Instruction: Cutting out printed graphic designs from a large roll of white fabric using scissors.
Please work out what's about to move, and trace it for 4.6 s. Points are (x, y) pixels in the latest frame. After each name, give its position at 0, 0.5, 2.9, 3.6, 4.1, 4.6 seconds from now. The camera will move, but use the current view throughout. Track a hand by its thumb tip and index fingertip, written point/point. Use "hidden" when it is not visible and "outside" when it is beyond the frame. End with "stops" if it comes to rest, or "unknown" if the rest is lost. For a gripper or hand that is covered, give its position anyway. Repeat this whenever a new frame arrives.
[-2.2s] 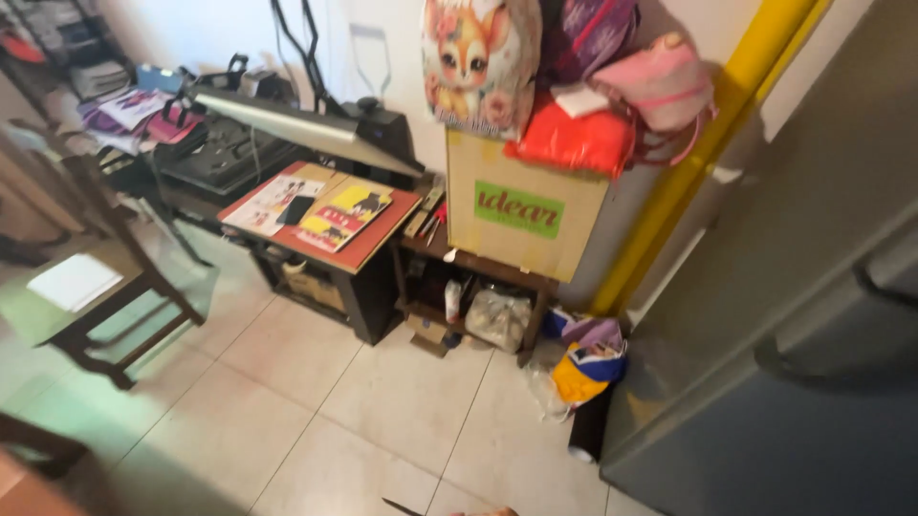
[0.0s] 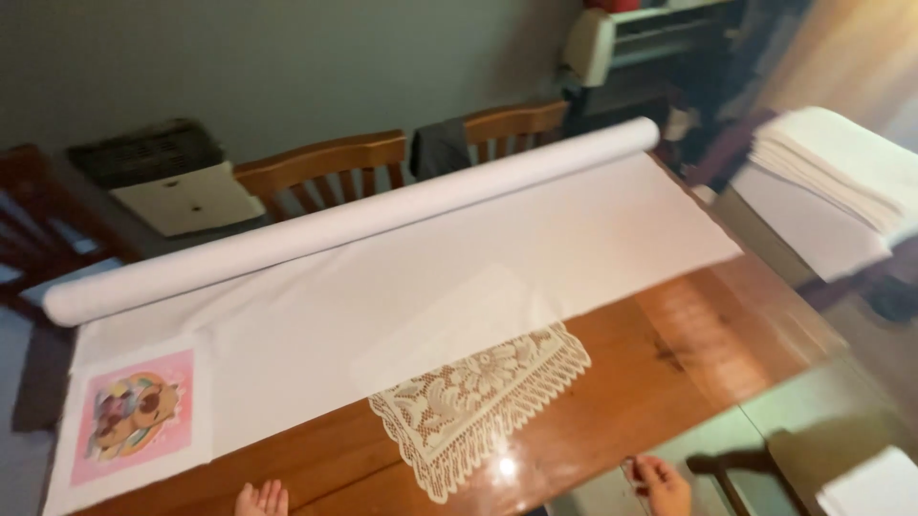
large roll of white fabric: (394, 272) (416, 267) (441, 321) (483, 329) (476, 348) (430, 353)
pink capybara print fabric square: (135, 416) (130, 410) hidden hidden hidden (122, 508)
left hand: (241, 477)/(255, 484) (161, 450)/(186, 453) unknown
right hand: (640, 455)/(635, 458) (633, 288)/(633, 293) (663, 343)/(665, 364) (677, 379)/(683, 407) (682, 389)/(691, 414) (576, 370)/(588, 345)

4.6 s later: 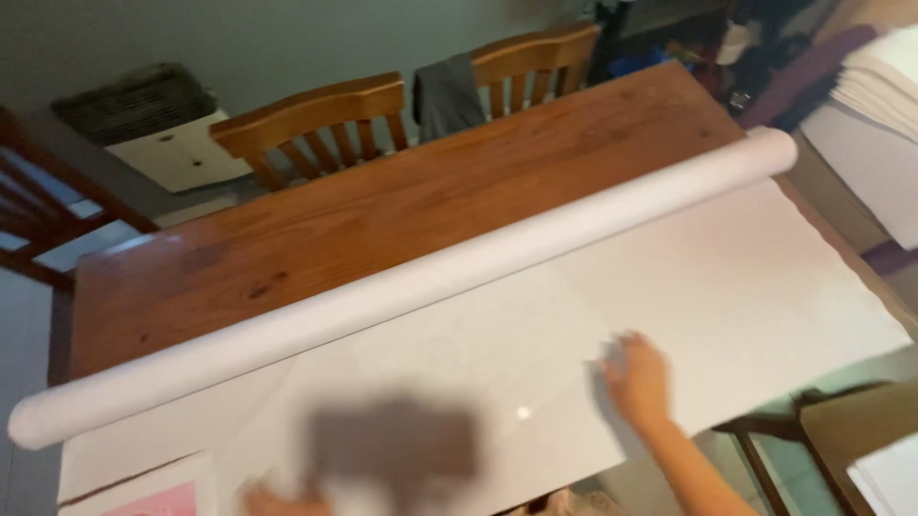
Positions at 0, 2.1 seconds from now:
large roll of white fabric: (445, 344) (364, 259)
left hand: (354, 485)/(323, 471) (397, 399)/(392, 385)
right hand: (606, 365)/(621, 338) (340, 192)/(348, 159)

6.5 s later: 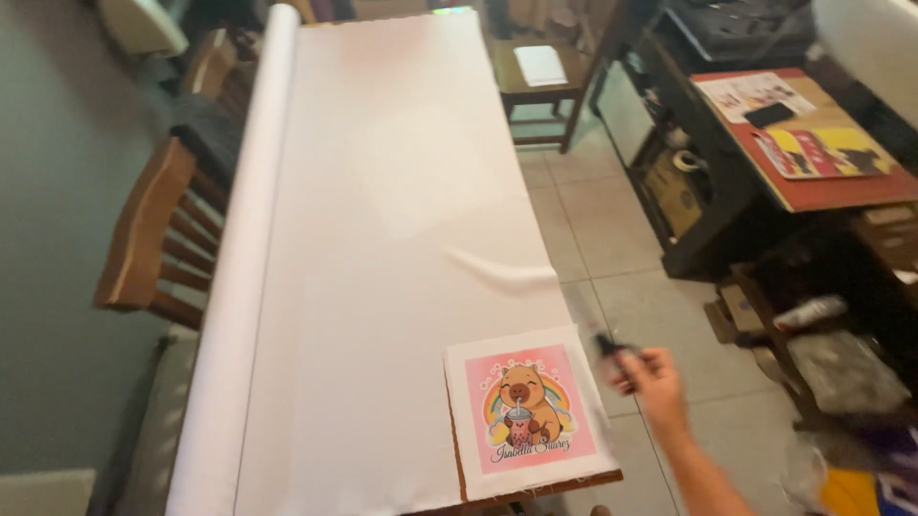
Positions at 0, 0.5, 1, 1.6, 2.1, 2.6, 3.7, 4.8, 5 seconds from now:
pink capybara print fabric square: (526, 409) (525, 401) (521, 405) (521, 405) (523, 405) (522, 405) (517, 426) (448, 381) (447, 383)
scissors with black and red handles: (608, 345) (387, 441) (376, 446) (442, 445) (378, 412) (373, 417) hidden outside outside
right hand: (622, 359)/(629, 360) (469, 433)/(493, 401) (435, 463)/(447, 447) (453, 498)/(451, 496) (547, 477)/(546, 477) (528, 474)/(528, 476) (546, 362)/(547, 352) (490, 316)/(495, 302) (489, 320)/(496, 305)

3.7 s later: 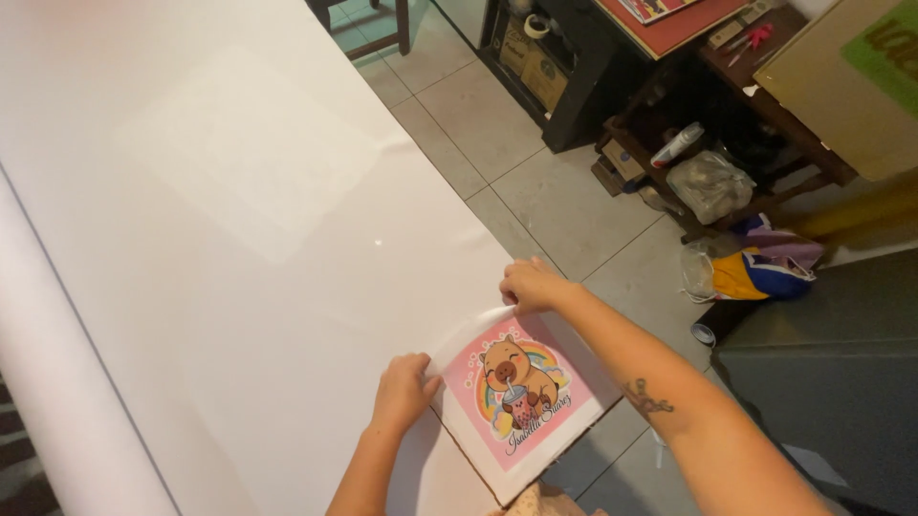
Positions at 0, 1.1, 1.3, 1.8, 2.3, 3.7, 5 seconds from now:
pink capybara print fabric square: (518, 390) (427, 383) stops
left hand: (437, 382)/(427, 370) (332, 386)/(324, 377) (329, 390)/(320, 377) (326, 393)/(318, 379) (324, 391)/(317, 383) (329, 385)/(315, 380) outside
right hand: (517, 314)/(513, 304) (444, 298)/(441, 280) (445, 304)/(444, 283) (446, 302)/(446, 280) (452, 308)/(458, 286) outside outside/(566, 480)

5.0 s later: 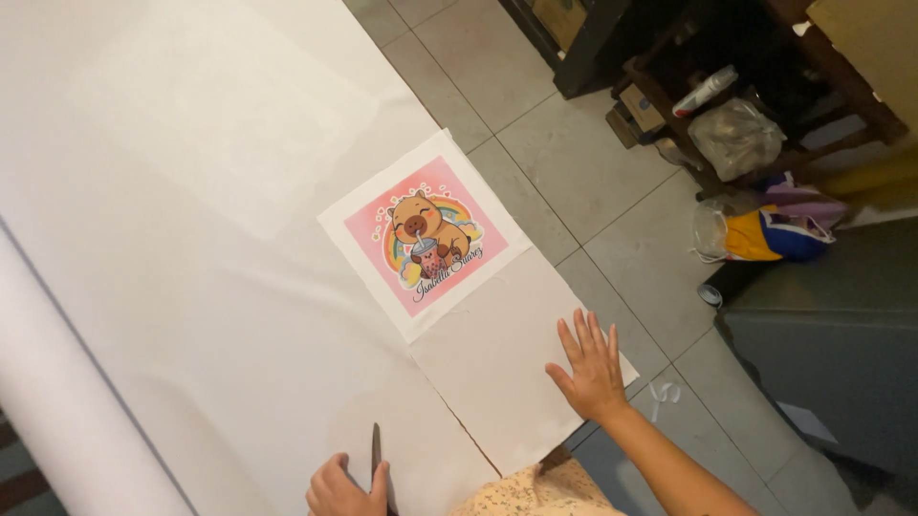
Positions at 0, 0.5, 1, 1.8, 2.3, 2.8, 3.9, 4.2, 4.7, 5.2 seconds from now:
scissors with black and red handles: (377, 470) (406, 481) (456, 489) (443, 423) (425, 408) (422, 399) (406, 370) (400, 358) (387, 347) (381, 331)
left hand: (383, 463)/(342, 455) (388, 445)/(388, 427) (415, 439)/(447, 426) (510, 500)/(487, 439) (510, 502)/(486, 439) (508, 500)/(485, 438) (491, 479)/(488, 435) (494, 477)/(491, 435) (481, 471)/(492, 437) (480, 468)/(491, 438)
right hand: (548, 367)/(561, 323) (468, 480)/(456, 474) outside (431, 441)/(458, 462) (407, 429)/(443, 444) (405, 421)/(442, 448) (390, 392)/(423, 417) (382, 379)/(418, 405) (369, 368)/(408, 389) (360, 351)/(400, 373)

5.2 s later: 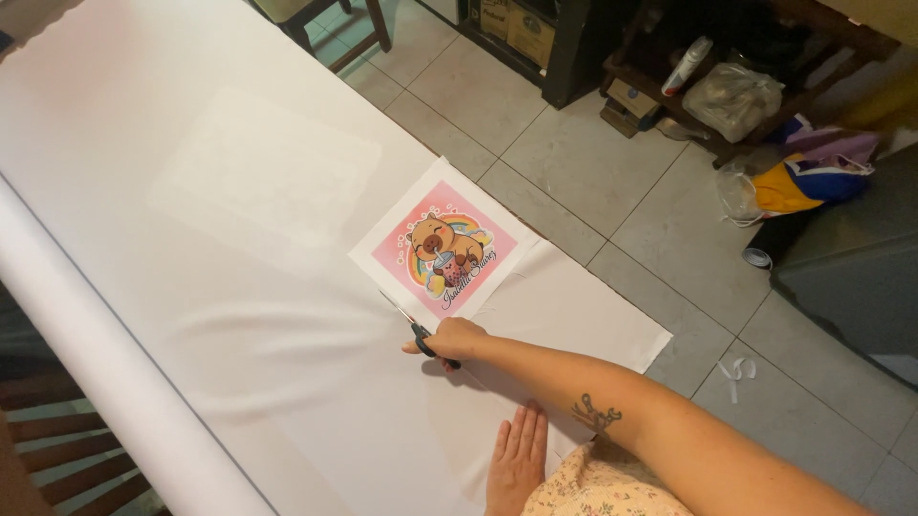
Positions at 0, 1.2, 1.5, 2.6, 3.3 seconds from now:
scissors with black and red handles: (417, 330) (398, 308) (391, 304) (370, 290) (356, 279)
right hand: (404, 350)/(442, 364) (384, 327)/(417, 337) (378, 321)/(409, 328) (357, 305)/(387, 315) (340, 296)/(373, 308)

